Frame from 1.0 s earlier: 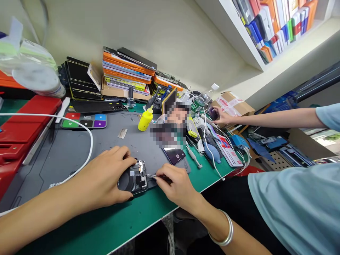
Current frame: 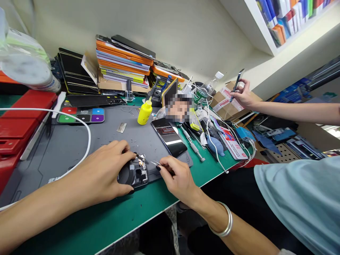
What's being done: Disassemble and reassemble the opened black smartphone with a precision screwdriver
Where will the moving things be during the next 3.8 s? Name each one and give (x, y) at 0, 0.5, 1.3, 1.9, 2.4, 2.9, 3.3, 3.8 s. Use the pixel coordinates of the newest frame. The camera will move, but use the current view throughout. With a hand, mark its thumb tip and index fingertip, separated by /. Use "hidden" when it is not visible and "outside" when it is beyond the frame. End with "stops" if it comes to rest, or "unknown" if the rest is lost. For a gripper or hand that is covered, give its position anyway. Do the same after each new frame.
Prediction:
opened black smartphone: (130, 174) (130, 173) (131, 173) (125, 173) (123, 178) (126, 177) (127, 179) (108, 188)
black tweezers: (162, 166) (162, 164) (160, 166) (150, 175) (164, 175) (156, 176) (159, 177) (156, 174)
left hand: (129, 181)/(133, 163) (129, 182)/(138, 155) (126, 181)/(141, 159) (130, 174)/(137, 170) (122, 172)/(124, 180) (132, 168)/(136, 168) (132, 168)/(140, 167) (134, 170)/(138, 173)
right hand: (160, 167)/(158, 170) (161, 164)/(159, 168) (160, 164)/(156, 169) (149, 174)/(145, 177) (165, 173)/(162, 175) (155, 175)/(154, 178) (158, 174)/(157, 178) (154, 171)/(156, 175)

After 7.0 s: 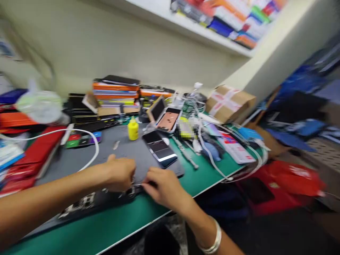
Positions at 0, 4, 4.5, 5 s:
opened black smartphone: (100, 199) hidden (90, 188) (124, 148)
black tweezers: (146, 184) (169, 136) hidden hidden
right hand: (137, 186)/(140, 187) (170, 140)/(167, 138) (122, 194)/(118, 158) (130, 138)/(108, 144)

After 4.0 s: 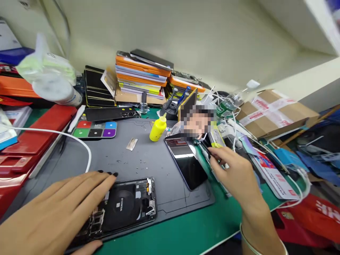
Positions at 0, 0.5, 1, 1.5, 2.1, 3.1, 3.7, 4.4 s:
opened black smartphone: hidden (110, 220) (168, 176) (166, 171) (160, 184) (153, 193) stops
right hand: (211, 156)/(205, 151) (149, 232)/(147, 173) (188, 170)/(140, 156) (188, 148)/(137, 164) (174, 153)/(130, 168) (171, 159)/(129, 174) (170, 160)/(129, 168) (170, 161)/(127, 171)

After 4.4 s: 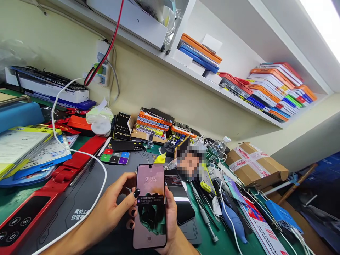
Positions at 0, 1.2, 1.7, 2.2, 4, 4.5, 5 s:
opened black smartphone: (150, 206) (150, 206) (144, 209) (143, 207) (143, 206) (138, 191) (147, 194)
left hand: (140, 187)/(140, 176) (140, 187)/(141, 176) (146, 193)/(140, 181) (144, 190)/(139, 183) (137, 193)/(134, 182) unknown
right hand: (164, 185)/(135, 190) (163, 185)/(136, 192) (155, 187)/(128, 199) (154, 185)/(127, 196) (225, 200)/(207, 191) (140, 225)/(135, 213) (152, 222)/(131, 200)

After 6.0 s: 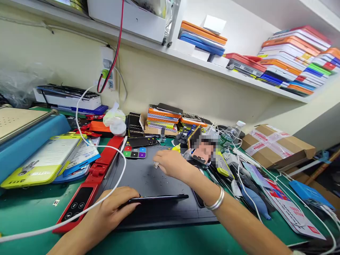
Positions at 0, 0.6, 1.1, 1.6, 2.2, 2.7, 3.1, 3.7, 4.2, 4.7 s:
opened black smartphone: (154, 198) (154, 194) (154, 224) (152, 225) (154, 208) (150, 194) stops
small metal pry blade: (156, 165) hidden hidden hidden (170, 163) (186, 187) hidden hidden hidden hidden
left hand: (137, 201)/(141, 200) (135, 197)/(138, 181) outside/(135, 204) outside/(133, 208) (124, 227)/(132, 190) (134, 184)/(147, 183) (134, 184)/(148, 185) (135, 183)/(148, 188) (135, 184)/(149, 188) (144, 188)/(152, 187)
right hand: (159, 164)/(156, 164) (157, 172)/(157, 168) (155, 167)/(158, 169) (154, 161)/(156, 165) (160, 160)/(157, 164) (171, 182)/(167, 187) (168, 183)/(165, 187) (167, 185)/(165, 189) stops

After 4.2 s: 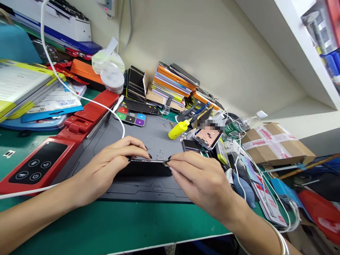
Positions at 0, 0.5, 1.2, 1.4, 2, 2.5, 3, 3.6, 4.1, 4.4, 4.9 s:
opened black smartphone: (144, 168) (146, 170) (150, 177) (147, 175) (150, 176) (149, 172) (147, 169) (144, 175) (144, 186) stops
small metal pry blade: hidden hidden (170, 173) (167, 172) (167, 168) (168, 169) (165, 167) (158, 159) (157, 165) (156, 165) (152, 163)
left hand: (129, 153)/(148, 162) (141, 161)/(152, 162) (141, 170)/(153, 175) (143, 167)/(152, 172) (140, 168)/(151, 172) (143, 163)/(149, 169) (144, 160)/(149, 166) (135, 177)/(142, 156) (125, 191)/(143, 165) (123, 191)/(141, 167) (127, 191)/(141, 168)
right hand: (174, 165)/(168, 169) (171, 163)/(168, 168) (170, 172)/(170, 177) (172, 173)/(168, 176) (168, 167)/(168, 171) (171, 170)/(168, 172) (168, 165)/(167, 168) (160, 158)/(162, 161) (161, 167)/(163, 170) (162, 167)/(167, 173) (156, 165)/(162, 171)

